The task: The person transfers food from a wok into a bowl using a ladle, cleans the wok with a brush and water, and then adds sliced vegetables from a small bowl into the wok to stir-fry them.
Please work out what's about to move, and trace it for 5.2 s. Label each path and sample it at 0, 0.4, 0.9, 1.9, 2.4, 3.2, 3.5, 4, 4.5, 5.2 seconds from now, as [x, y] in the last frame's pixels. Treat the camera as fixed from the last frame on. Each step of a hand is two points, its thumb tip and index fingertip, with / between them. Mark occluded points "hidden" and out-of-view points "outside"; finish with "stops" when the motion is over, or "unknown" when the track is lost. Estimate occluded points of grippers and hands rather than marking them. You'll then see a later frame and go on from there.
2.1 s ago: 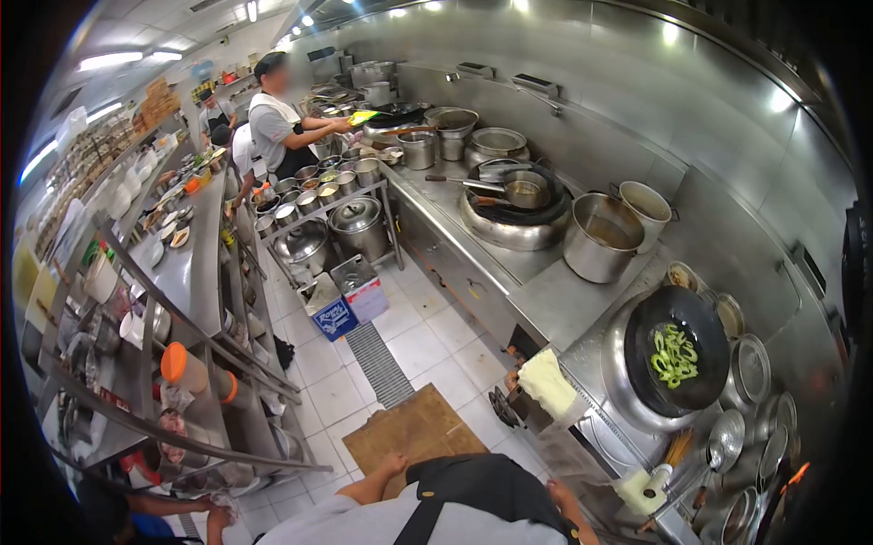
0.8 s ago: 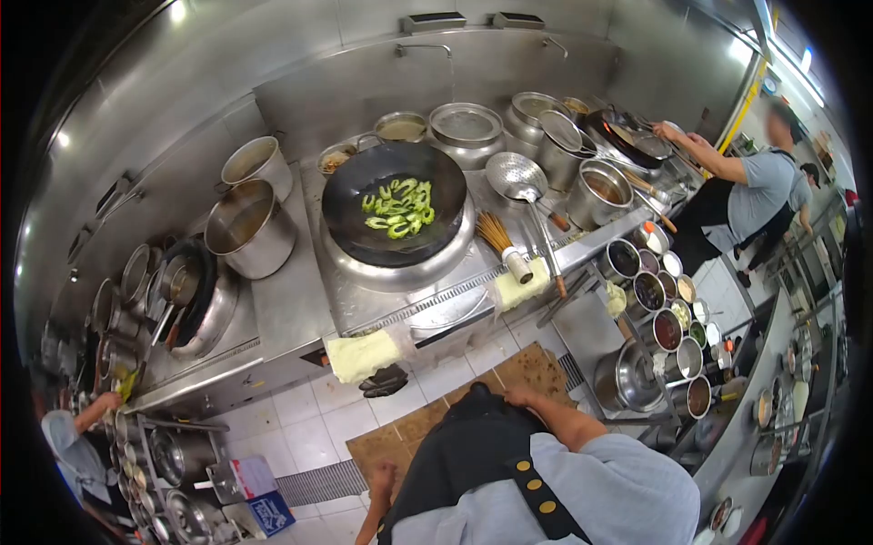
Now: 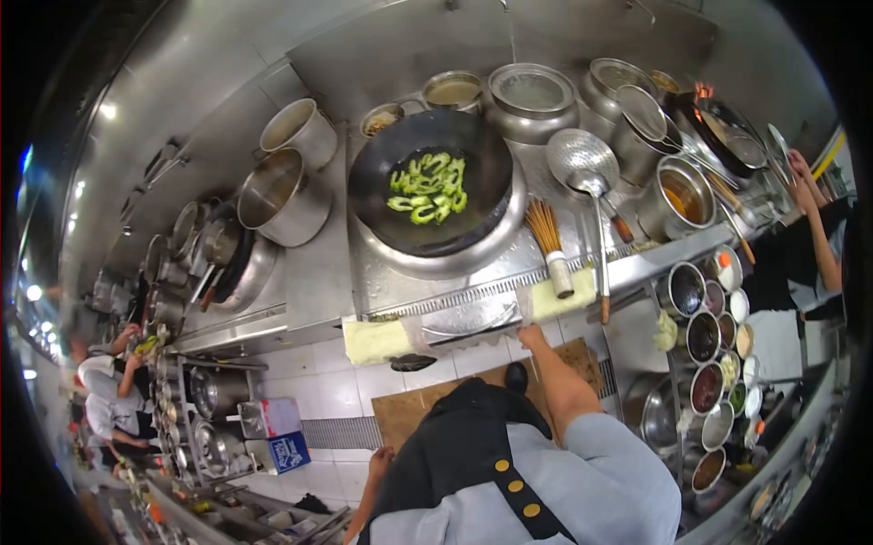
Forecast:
left hand: [391, 446]/[392, 445] [401, 382]/[393, 369] [444, 265]/[438, 246] [378, 260]/[378, 251] [365, 263]/[364, 248] [423, 386]/[425, 383] [430, 395]/[432, 392] [484, 429]/[486, 425] [549, 447]/[548, 441] [653, 527]/[660, 529]
right hand: [517, 329]/[522, 327] [510, 342]/[514, 331] [575, 392]/[574, 390] [547, 423]/[544, 421] [547, 415]/[548, 405] [553, 445]/[563, 436] [572, 512]/[593, 513] outside outside outside

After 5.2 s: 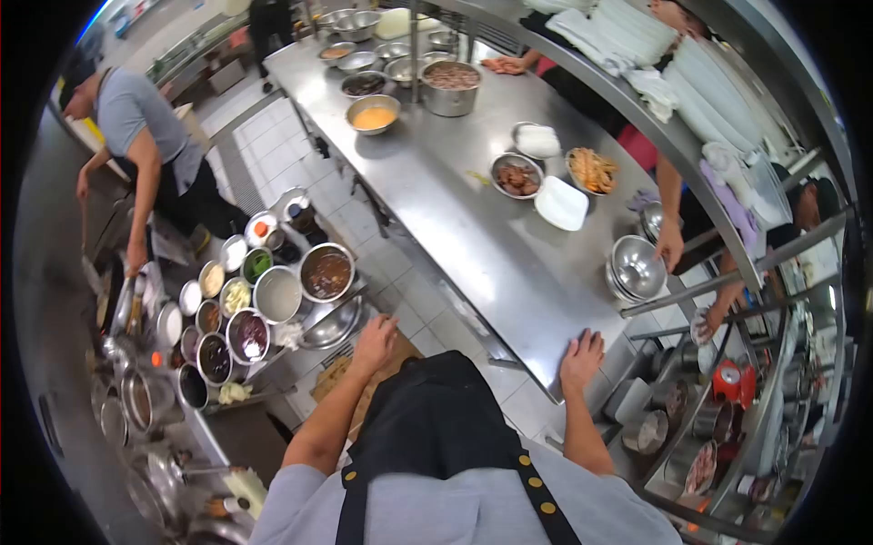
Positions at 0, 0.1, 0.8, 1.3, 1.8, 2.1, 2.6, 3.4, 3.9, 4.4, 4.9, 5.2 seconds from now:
left hand: [396, 334]/[398, 317] [415, 316]/[420, 297] [497, 264]/[500, 247] [495, 265]/[498, 248] [493, 261]/[497, 246] [493, 261]/[496, 246] [497, 265]/[502, 252] unknown

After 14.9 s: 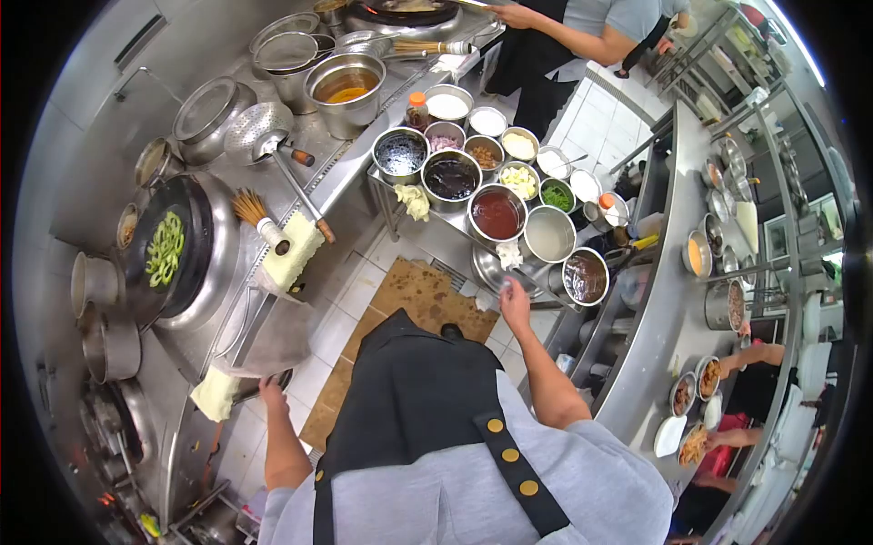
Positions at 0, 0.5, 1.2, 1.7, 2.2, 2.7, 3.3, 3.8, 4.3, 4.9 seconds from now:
small crumpled white cloth: [509, 253] [507, 254] [511, 254] [457, 269] [358, 313] [339, 337] [352, 301] [340, 341] [349, 353] [502, 274]
left hand: [273, 372]/[271, 369] [357, 417]/[355, 414] [355, 388]/[353, 384] [399, 319]/[393, 302] [351, 335]/[344, 324] [341, 351]/[333, 338] [337, 350]/[319, 333] [322, 360]/[315, 341] [313, 357]/[323, 323] [386, 329]/[389, 318]
right hand: [501, 289]/[504, 276] [514, 252]/[516, 248] [517, 256]/[515, 252] [473, 273]/[466, 278] [373, 303]/[362, 310] [331, 362]/[313, 357] [346, 326]/[335, 313] [341, 352]/[322, 330] [361, 357]/[347, 324] [514, 275]/[515, 268]

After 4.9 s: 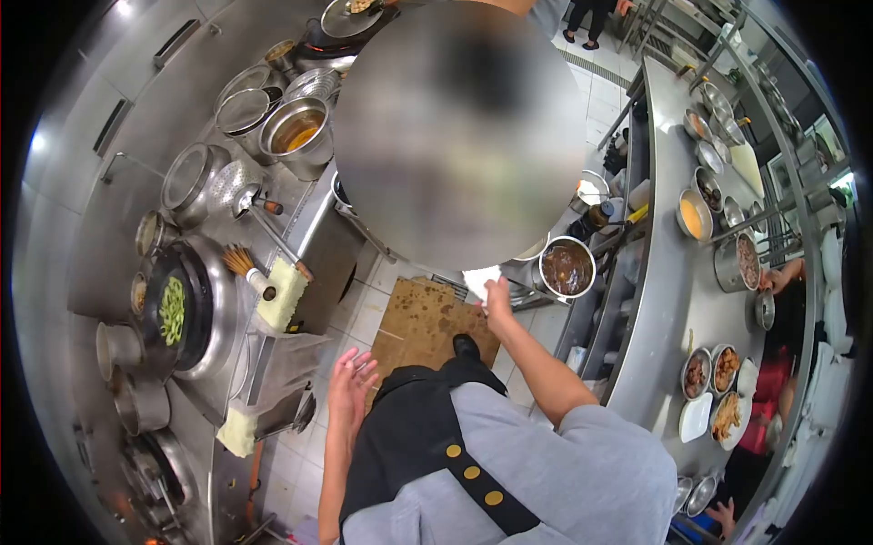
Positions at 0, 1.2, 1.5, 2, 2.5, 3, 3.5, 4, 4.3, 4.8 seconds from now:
small crumpled white cloth: [482, 281] [481, 257] [482, 257] [481, 257] [481, 257] [481, 257] hidden hidden hidden hidden
long steel ladle with wooden grip: [273, 234] [273, 234] [273, 234] [273, 234] [273, 234] [273, 234] [204, 207] [197, 178] [186, 187] [223, 200]
left hand: [348, 358]/[354, 346] [322, 384]/[326, 373] [326, 373]/[333, 360] [372, 442]/[374, 443] [389, 455]/[388, 450] [370, 454]/[370, 450] [345, 462]/[344, 459] [364, 446]/[364, 446] [372, 445]/[371, 445] [353, 449]/[352, 446]
right hand: [485, 281]/[487, 273] [470, 268]/[476, 248] [464, 287]/[467, 262] [492, 351]/[492, 346] [434, 311]/[429, 307] [310, 262]/[319, 261] [211, 241]/[217, 246] [197, 196]/[200, 192] [181, 189]/[183, 191] [213, 207]/[215, 211]

